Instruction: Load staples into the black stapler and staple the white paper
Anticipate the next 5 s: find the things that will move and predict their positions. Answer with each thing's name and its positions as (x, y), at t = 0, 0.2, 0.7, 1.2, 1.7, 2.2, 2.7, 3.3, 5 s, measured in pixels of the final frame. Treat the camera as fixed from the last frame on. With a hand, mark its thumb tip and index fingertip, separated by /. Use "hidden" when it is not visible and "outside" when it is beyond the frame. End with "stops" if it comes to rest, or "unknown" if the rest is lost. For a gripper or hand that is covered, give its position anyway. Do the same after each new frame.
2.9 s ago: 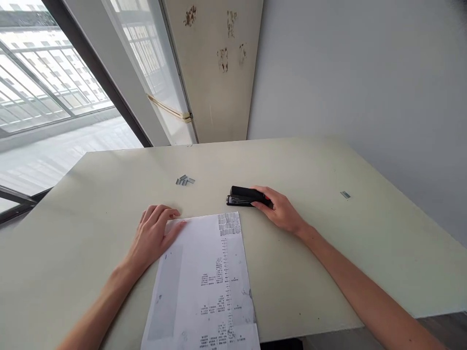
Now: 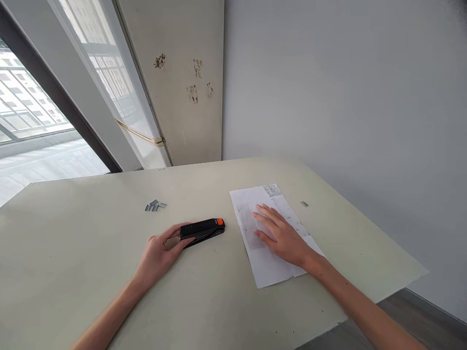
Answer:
black stapler: (202, 231) (202, 232) (204, 231) (204, 232) (204, 234) (202, 236) (209, 234) (208, 235) (216, 231)
left hand: (193, 236)/(192, 227) (192, 235)/(192, 228) (191, 236)/(193, 225) (191, 239)/(196, 227) (187, 248)/(187, 236) (188, 253)/(187, 242) (188, 251)/(187, 241) (189, 250)/(187, 243) (156, 227)/(176, 227)
right hand: (258, 232)/(250, 213) (234, 219)/(232, 204) (233, 220)/(229, 208) (227, 230)/(216, 221) (201, 240)/(193, 229) (192, 245)/(190, 237) (218, 219)/(213, 224) (215, 227)/(212, 225) (203, 242)/(210, 232)

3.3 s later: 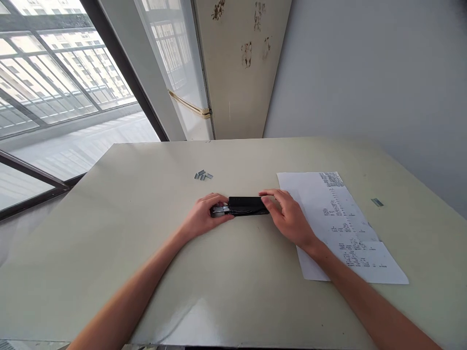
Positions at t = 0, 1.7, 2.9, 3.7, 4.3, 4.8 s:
black stapler: (247, 206) (257, 204) (253, 193) (253, 193) (254, 193) (255, 197)
strip of staples: hidden hidden (239, 228) (382, 213) (385, 216) (385, 216)
left hand: (234, 215)/(231, 209) (206, 187)/(221, 192) (229, 201)/(254, 214) (233, 200)/(245, 205) (218, 192)/(213, 197) (214, 190)/(209, 194)
right hand: (263, 199)/(258, 197) (250, 211)/(257, 204) (238, 233)/(233, 224) (373, 214)/(378, 207) (268, 205)/(268, 189) (268, 204)/(264, 193)

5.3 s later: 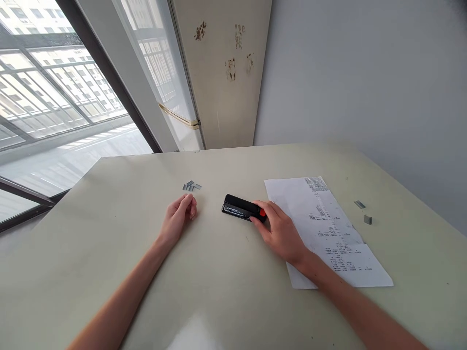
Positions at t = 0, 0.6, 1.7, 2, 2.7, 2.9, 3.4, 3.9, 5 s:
black stapler: (244, 208) (245, 215) (214, 216) (184, 207) (183, 189) stops
white printed paper: (320, 229) (320, 229) (320, 229) (320, 229) (299, 241) (263, 258) (215, 268) (188, 271) (179, 269)
left hand: (193, 194)/(195, 209) (201, 199)/(201, 212) (215, 222)/(208, 219) (186, 211)/(177, 210) (180, 197)/(169, 190) (181, 200)/(160, 184) (213, 265)/(219, 234) (173, 255)/(176, 224) (155, 194)/(156, 202)
right hand: (255, 217)/(251, 205) (250, 227)/(250, 220) (234, 228)/(224, 206) (299, 235)/(291, 216) (314, 282)/(300, 262) (295, 299)/(278, 280) (255, 302)/(240, 282) (250, 246)/(245, 253) (250, 218)/(246, 223)

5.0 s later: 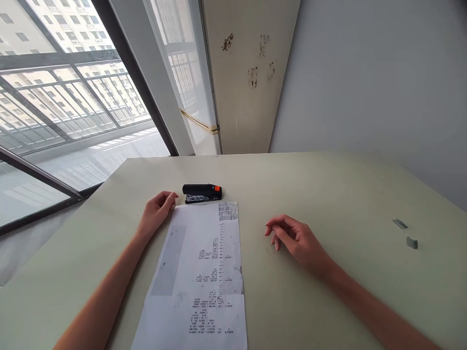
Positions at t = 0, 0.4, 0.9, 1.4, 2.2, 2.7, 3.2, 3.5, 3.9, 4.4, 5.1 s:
black stapler: (202, 193) (202, 193) (202, 193) (203, 193) (275, 219) (301, 196) (317, 219) (330, 241) (321, 242) (315, 243) (315, 244)
white printed paper: (198, 272) (198, 272) (198, 272) (198, 272) (198, 272) (197, 273) (245, 286) (254, 286) (265, 291) stops
left hand: (177, 193)/(177, 202) (177, 194)/(177, 199) (175, 191)/(175, 189) (206, 193)/(201, 187) (285, 225)/(276, 212) (200, 241)/(203, 211) (240, 251)/(241, 221) (249, 251)/(250, 221) (256, 252)/(256, 222) (256, 250)/(254, 227) (274, 253)/(273, 238)
right hand: (273, 226)/(268, 231) (274, 225)/(268, 229) (274, 226)/(268, 230) (275, 226)/(268, 231) (280, 227)/(276, 217) (305, 201)/(306, 199) (324, 225)/(319, 220) (340, 247)/(330, 238) (328, 249)/(321, 241) (343, 231)/(320, 227) (342, 234)/(323, 227)

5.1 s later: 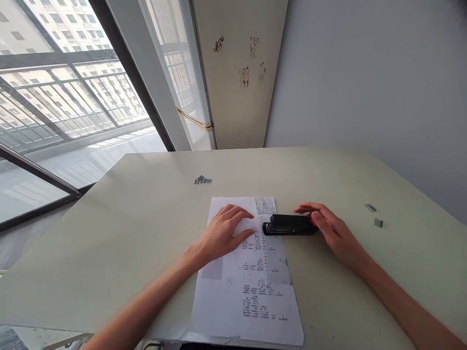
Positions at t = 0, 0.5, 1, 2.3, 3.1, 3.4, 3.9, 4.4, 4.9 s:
black stapler: (291, 225) (294, 225) (294, 225) (297, 219) stops
white printed paper: (246, 265) (246, 265) (246, 265) (237, 260) (187, 252) (185, 248) stops
strip of staples: (208, 181) (208, 181) (208, 181) (208, 181) (208, 181) (209, 179) (227, 188) (253, 200) (263, 198)
left hand: (254, 231)/(255, 220) (254, 230)/(252, 229) (212, 198)/(210, 192) (217, 210)/(215, 197) (184, 201)/(183, 191) (212, 182)/(210, 178) (233, 182)/(234, 184) (254, 201)/(254, 205) (262, 201)/(263, 199)
right hand: (311, 214)/(299, 210) (295, 228)/(294, 222) (295, 228)/(293, 222) (300, 222)/(297, 218) stops

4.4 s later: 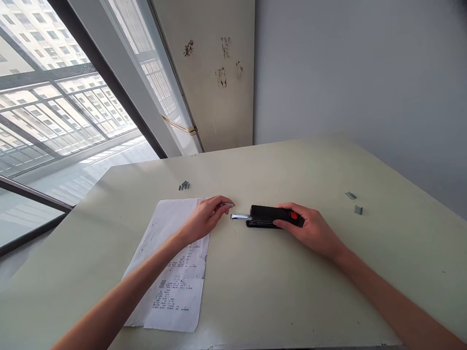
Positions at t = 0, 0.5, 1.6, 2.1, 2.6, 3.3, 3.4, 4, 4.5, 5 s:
black stapler: (274, 217) (275, 216) (272, 215) (271, 225) (269, 227) (268, 231) (268, 230) (265, 225) (257, 222) (249, 223)
white printed paper: (171, 261) (171, 261) (171, 261) (171, 261) (171, 261) (191, 272) (196, 274) (212, 277) (211, 278) (218, 284)
strip of staples: (228, 204) (237, 202) (238, 215) hidden hidden hidden hidden hidden hidden hidden
left hand: (230, 205)/(233, 209) (237, 205)/(240, 202) (230, 222)/(234, 217) (253, 228)/(245, 228) (251, 232)/(244, 229) (200, 208)/(190, 211) (203, 208)/(192, 211) (211, 209)/(206, 210) (228, 273)/(236, 243) (236, 269)/(243, 240)
right hand: (275, 219)/(275, 214) (275, 219)/(274, 213) (274, 218)/(273, 214) (274, 230)/(270, 223) (272, 232)/(268, 227) (267, 234)/(267, 228) (266, 233)/(267, 228) (261, 226)/(266, 221) (254, 197)/(256, 202) (240, 195)/(243, 201)

